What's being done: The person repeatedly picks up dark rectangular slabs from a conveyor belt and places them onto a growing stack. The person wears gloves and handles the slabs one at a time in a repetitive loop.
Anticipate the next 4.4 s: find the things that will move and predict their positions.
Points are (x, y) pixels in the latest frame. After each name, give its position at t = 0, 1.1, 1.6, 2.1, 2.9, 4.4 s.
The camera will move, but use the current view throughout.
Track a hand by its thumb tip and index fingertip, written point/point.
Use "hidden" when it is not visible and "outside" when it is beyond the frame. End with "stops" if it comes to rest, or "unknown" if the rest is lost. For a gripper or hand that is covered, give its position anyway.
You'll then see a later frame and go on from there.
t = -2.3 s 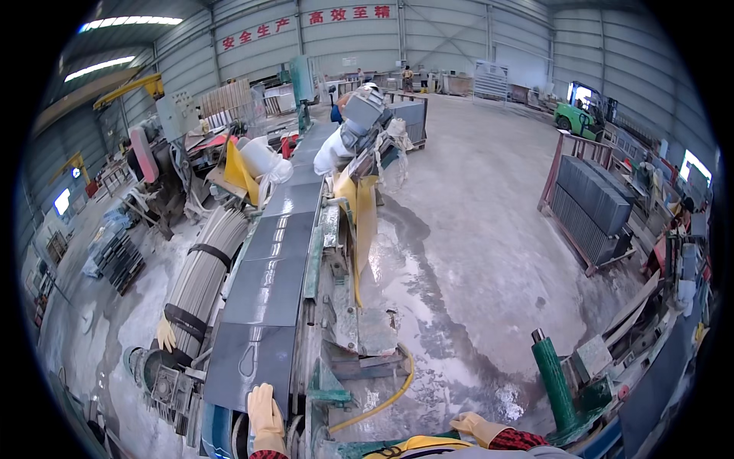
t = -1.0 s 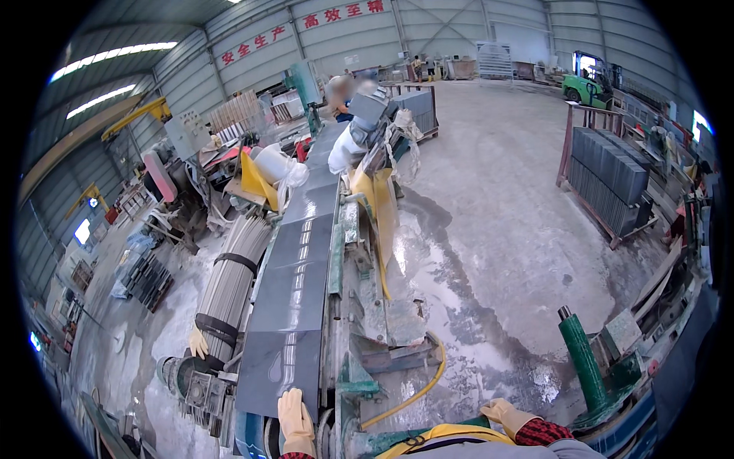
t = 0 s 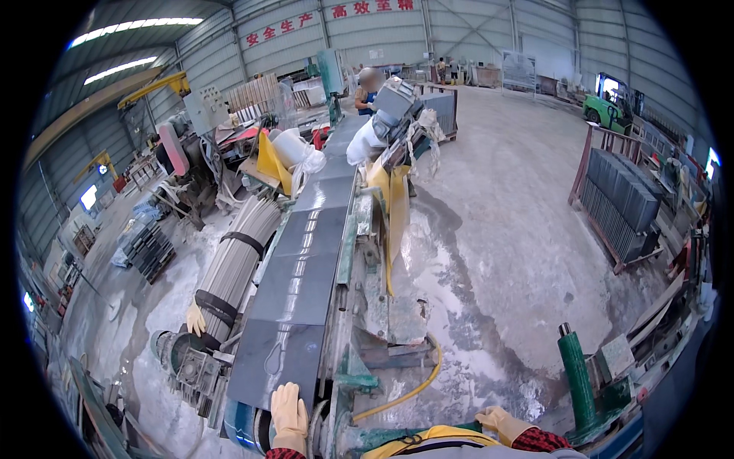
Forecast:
dark gray stone slab: (276, 365) (276, 365) (276, 365) (276, 365) (276, 365) (252, 383)
left hand: (303, 402)/(296, 387) (307, 413)/(296, 395) (314, 375)/(307, 358) (319, 347)/(308, 331) (264, 411)/(256, 399) (265, 418)/(256, 406)

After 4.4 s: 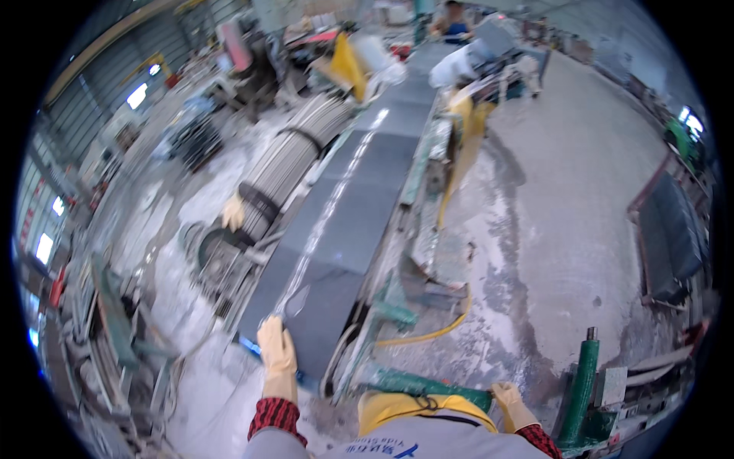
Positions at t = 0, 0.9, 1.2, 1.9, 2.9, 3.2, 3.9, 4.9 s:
dark gray stone slab: (307, 314) (304, 320) (298, 323) (281, 322) (439, 373) (574, 421) outside outside
left hand: (285, 332)/(279, 318) (263, 300)/(258, 286) (246, 340)/(238, 326) (243, 337)/(260, 329) (352, 399)/(386, 367) (531, 414)/(537, 397) (590, 407)/(582, 400) (481, 348)/(476, 349)
right hand: (492, 386)/(488, 388) (496, 389)/(496, 387) (499, 386)/(496, 385) (490, 373)/(487, 370) (466, 405)/(455, 390) outside/(545, 450) outside outside

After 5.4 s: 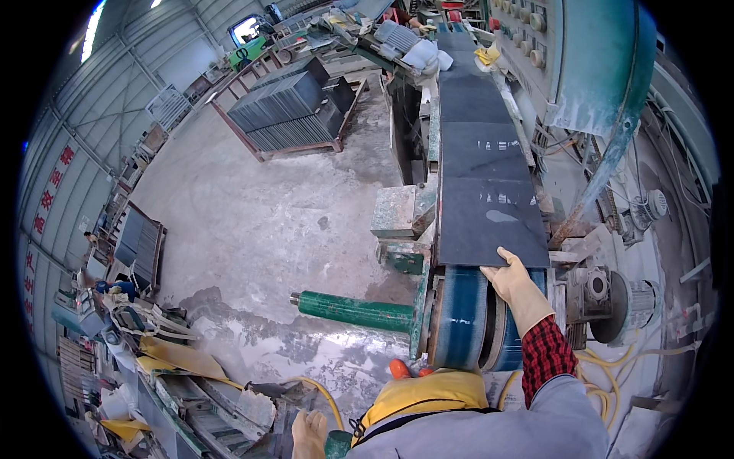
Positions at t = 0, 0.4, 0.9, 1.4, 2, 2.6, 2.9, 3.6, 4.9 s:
left hand: (300, 411)/(306, 411) (306, 413)/(311, 411) (300, 448)/(302, 443) outside outside outside outside outside outside
right hand: (506, 253)/(496, 247) (534, 205)/(540, 228) (374, 315)/(381, 337) (352, 349)/(353, 357) (367, 376)/(368, 382) (337, 384)/(341, 386) (330, 406)/(335, 409) (332, 416)/(337, 415) (336, 408)/(342, 409)

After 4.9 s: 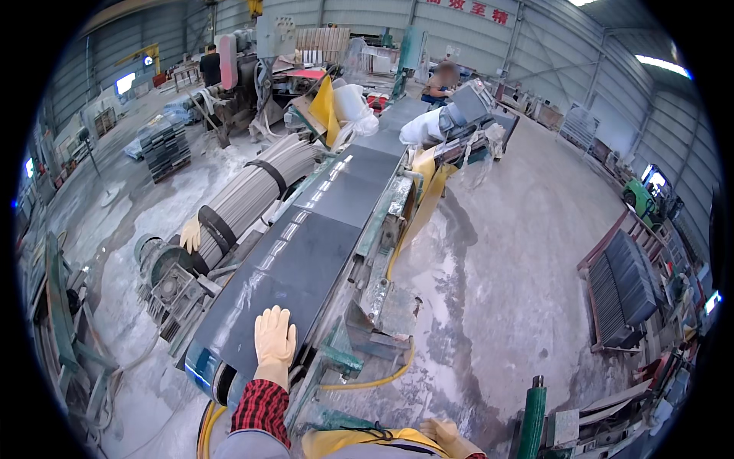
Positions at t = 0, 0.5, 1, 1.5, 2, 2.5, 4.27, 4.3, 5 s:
dark gray stone slab: (256, 322) (256, 322) (256, 322) (256, 322) (256, 322) (256, 322) (237, 336) (236, 338) (507, 433)
left hand: (292, 328)/(285, 312) (290, 331)/(284, 315) (288, 335)/(281, 319) (286, 338)/(280, 322) (285, 342)/(278, 325) (283, 345)/(277, 329) (202, 347)/(219, 328) (202, 349)/(219, 328) (475, 451)/(486, 425)
right hand: (430, 419)/(424, 422) (431, 418)/(425, 421) (432, 418)/(424, 420) (429, 419)/(424, 421) (429, 419)/(425, 420) (431, 418)/(427, 420) (434, 427)/(427, 426) (436, 427)/(429, 425) (531, 457)/(514, 443)

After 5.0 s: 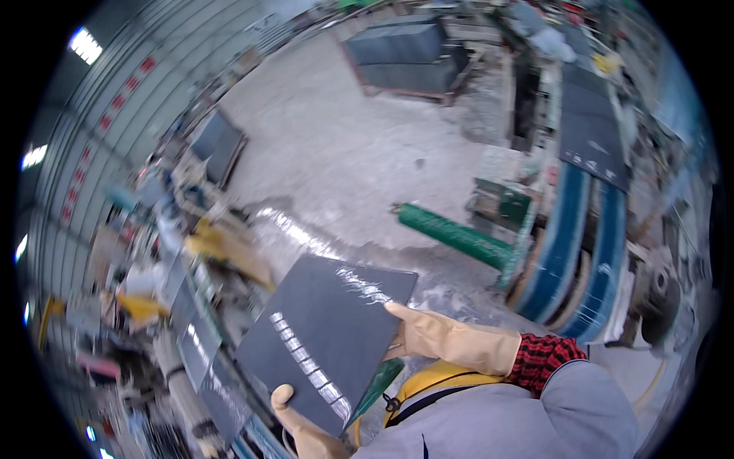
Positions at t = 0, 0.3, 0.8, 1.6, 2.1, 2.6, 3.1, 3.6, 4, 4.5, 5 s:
dark gray stone slab: (327, 335) (506, 252) (590, 254) (595, 212) (593, 199) (592, 187) (592, 187) (592, 187) hidden hidden hidden
left hand: (293, 389)/(302, 353) (425, 283)/(443, 265) (542, 243)/(540, 234) (546, 224)/(547, 236) (545, 210)/(547, 220) (530, 184)/(527, 186) (372, 272)/(371, 273) (320, 360)/(319, 357) (261, 414)/(245, 414) (259, 417)/(247, 416) (259, 422)/(249, 421)
right hand: (387, 311)/(363, 320) (542, 308)/(532, 293) (602, 295)/(604, 279) (599, 252)/(602, 249) (599, 237)/(598, 234) (637, 221)/(621, 226) (551, 225)/(559, 207) (563, 219)/(572, 203) (522, 245)/(531, 234) (427, 278)/(434, 267) (364, 354)/(369, 349)

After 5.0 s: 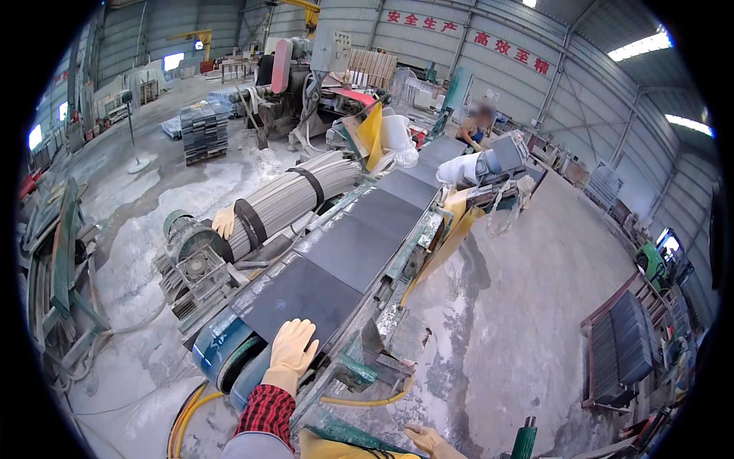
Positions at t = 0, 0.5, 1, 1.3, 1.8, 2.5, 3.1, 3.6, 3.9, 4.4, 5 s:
left hand: (317, 343)/(314, 328) (325, 345)/(326, 329) (347, 315)/(344, 300) (351, 312)/(344, 296) (314, 354)/(314, 336) (292, 332)/(283, 318) (288, 335)/(279, 321) (286, 338)/(277, 324) (284, 340)/(275, 326) (280, 343)/(272, 328) (277, 346)/(269, 332)
right hand: (406, 431)/(405, 429) (443, 407)/(439, 406) (447, 402)/(443, 401) (454, 402)/(449, 401) (408, 409)/(402, 409) (431, 449)/(427, 452) (425, 450)/(421, 453) (425, 454)/(421, 458) (423, 454)/(419, 458) (425, 452)/(421, 455) (429, 450)/(425, 453)

